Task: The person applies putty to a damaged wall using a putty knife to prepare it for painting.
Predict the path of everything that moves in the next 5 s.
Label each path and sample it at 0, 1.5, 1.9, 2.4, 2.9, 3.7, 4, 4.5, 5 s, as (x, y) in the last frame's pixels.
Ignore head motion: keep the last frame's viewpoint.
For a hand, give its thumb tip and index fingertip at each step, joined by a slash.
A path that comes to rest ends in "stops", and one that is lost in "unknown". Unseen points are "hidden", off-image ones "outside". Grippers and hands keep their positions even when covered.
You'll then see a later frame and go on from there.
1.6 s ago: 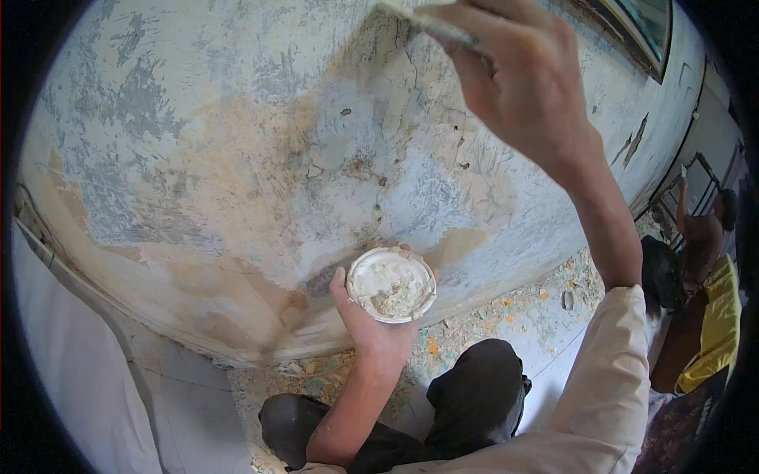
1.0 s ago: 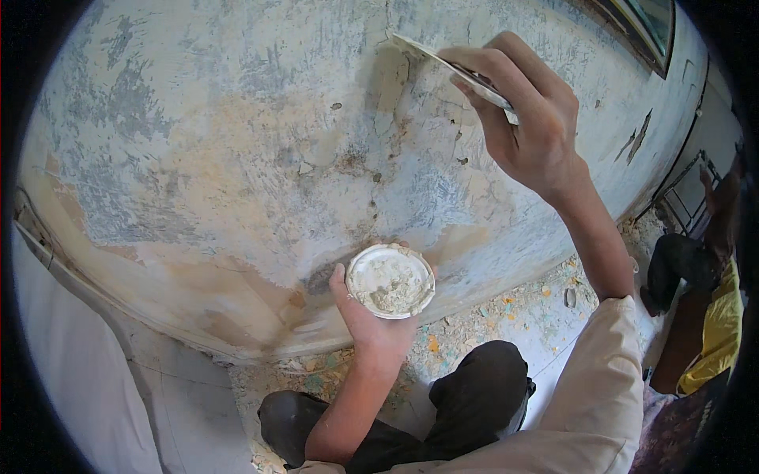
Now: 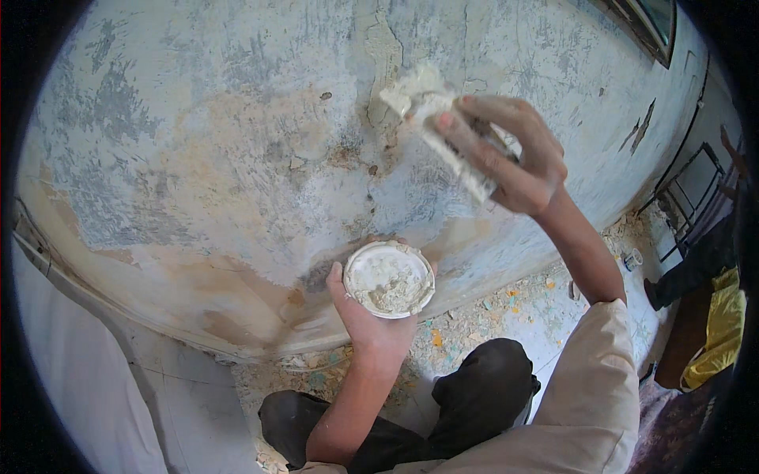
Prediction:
flat metal putty knife: (448, 130) (420, 64) (468, 68) (438, 120) (399, 43) (425, 103) (411, 45) (466, 70) (453, 37)
right hand: (446, 155)/(442, 123) (440, 96)/(418, 60) (476, 102)/(464, 67) (473, 134)/(434, 123) (419, 24)/(383, 37) (467, 106)/(437, 98) (423, 37)/(385, 52) (490, 103)/(466, 73) (454, 41)/(428, 42)

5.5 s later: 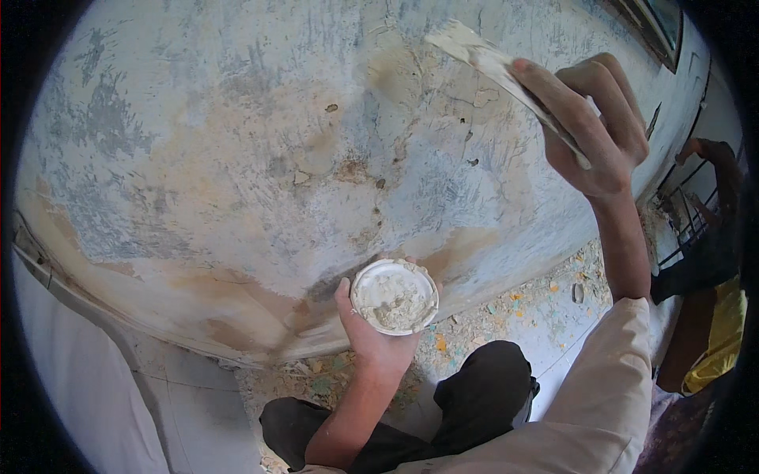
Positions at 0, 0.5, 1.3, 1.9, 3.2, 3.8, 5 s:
flat metal putty knife: (510, 81) (453, 48) (424, 76) (401, 168) (423, 118) (438, 149) (461, 152)
right hand: (517, 106)/(516, 72) (466, 54)/(458, 30) (448, 97)/(427, 71) (429, 186)/(414, 164) (457, 154)/(431, 120) (465, 165)/(443, 151) (476, 186)/(462, 158)

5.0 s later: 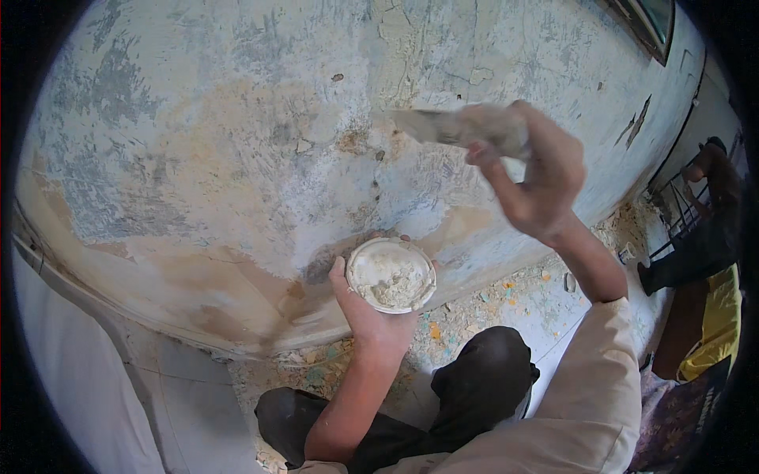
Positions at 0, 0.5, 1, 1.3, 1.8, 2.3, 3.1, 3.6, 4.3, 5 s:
flat metal putty knife: (460, 128) (475, 143) (453, 99) (424, 77) (423, 77) (475, 83) (448, 53) (479, 201) (452, 263) (446, 255)
left hand: (339, 258)/(381, 234) (350, 258)/(391, 236) (355, 258)/(394, 238) (354, 256)/(391, 237) stops
right hand: (475, 163)/(462, 133) (506, 144)/(486, 141) (455, 131)/(476, 76) (434, 112)/(422, 78) (442, 106)/(420, 81) (496, 118)/(479, 87) (481, 67)/(442, 59) (512, 198)/(512, 182) (457, 241)/(462, 247) (454, 241)/(455, 246)

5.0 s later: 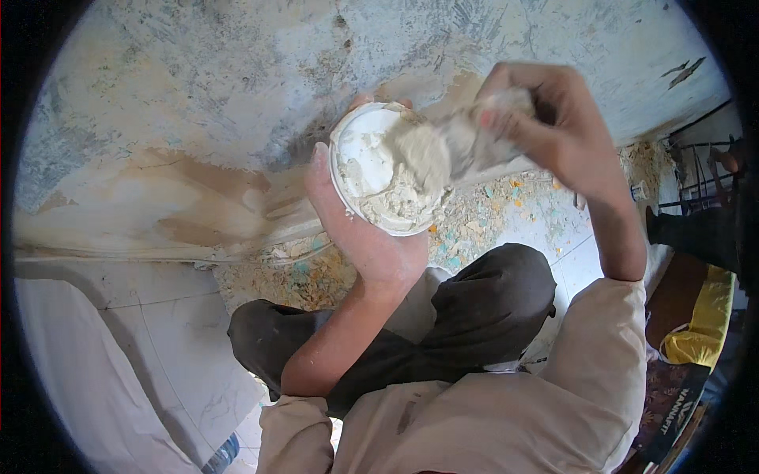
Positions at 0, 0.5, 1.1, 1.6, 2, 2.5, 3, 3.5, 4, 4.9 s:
white round putty lid: (387, 168) (371, 165) (370, 157) (395, 161) (403, 161) (404, 165) (415, 165) (413, 163) (395, 127) (413, 132)
flat metal putty knife: (465, 140) (446, 162) (429, 170) (464, 141) (473, 160) (452, 181) (492, 131) (492, 104) (460, 97) hidden
left hand: (315, 150)/(370, 98) (307, 150)/(352, 100) (323, 149)/(343, 105) (339, 142)/(373, 106) (345, 139)/(381, 105) (353, 137)/(392, 113) (360, 134)/(405, 109) (351, 139)/(405, 114) (320, 100)/(380, 63) (347, 107)/(398, 70)
right hand: (480, 120)/(480, 129) (454, 140)/(450, 143) (442, 143)/(438, 146) (483, 117)/(477, 128) (481, 153)/(484, 142) (457, 176)/(463, 173) (521, 103)/(511, 116) (542, 82)/(515, 97) (532, 79)/(499, 93) unknown

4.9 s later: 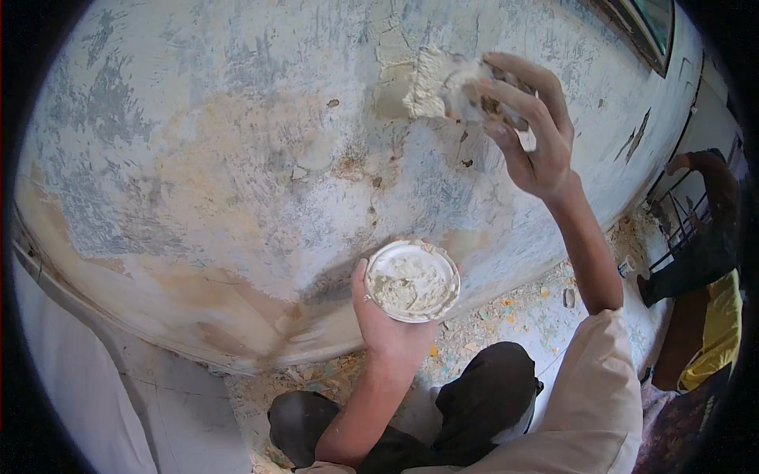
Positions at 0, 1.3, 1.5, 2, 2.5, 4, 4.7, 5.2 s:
white round putty lid: (413, 281) (401, 286) (403, 286) (404, 282) (403, 282) (403, 300) (418, 272) (406, 299)
flat metal putty knife: (463, 89) (416, 60) (404, 87) (401, 145) (445, 138) (430, 117) (492, 60) (430, 57)
left hand: (367, 263)/(402, 237) (358, 266)/(393, 246) (363, 267)/(397, 246) (363, 263)/(396, 244) (362, 267)/(395, 244) (355, 287)/(391, 257) (369, 257)/(403, 233) (359, 282)/(396, 259)
right hand: (484, 117)/(480, 80) (459, 100)/(424, 57) (438, 122)/(400, 89) (427, 178)/(415, 158) (481, 173)/(442, 133) (462, 140)/(434, 112) (507, 105)/(512, 68) (458, 74)/(433, 41)

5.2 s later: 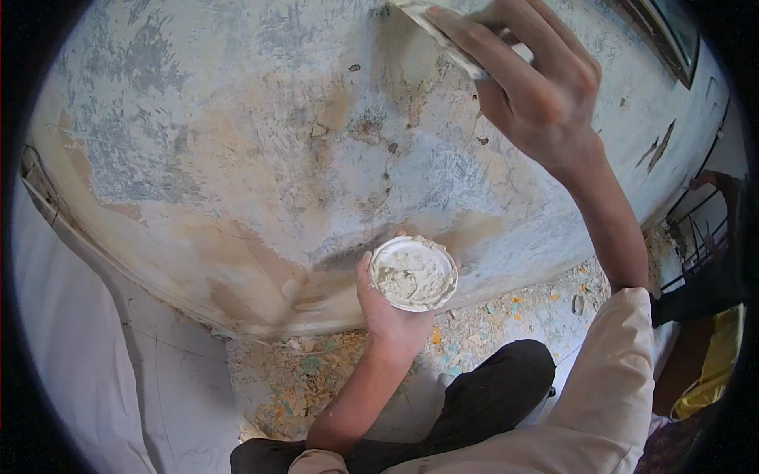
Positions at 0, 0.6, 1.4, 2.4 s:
white round putty lid: (413, 274) (401, 283) (393, 276) (395, 274)
flat metal putty knife: (447, 33) (439, 48) (421, 112) (474, 157)
left hand: (368, 252)/(407, 233) (360, 263)/(397, 242) (356, 258)/(388, 241) (360, 259)/(390, 240)
right hand: (474, 51)/(450, 18) (466, 76)/(441, 49) (446, 133)/(424, 103) (474, 167)/(465, 143)

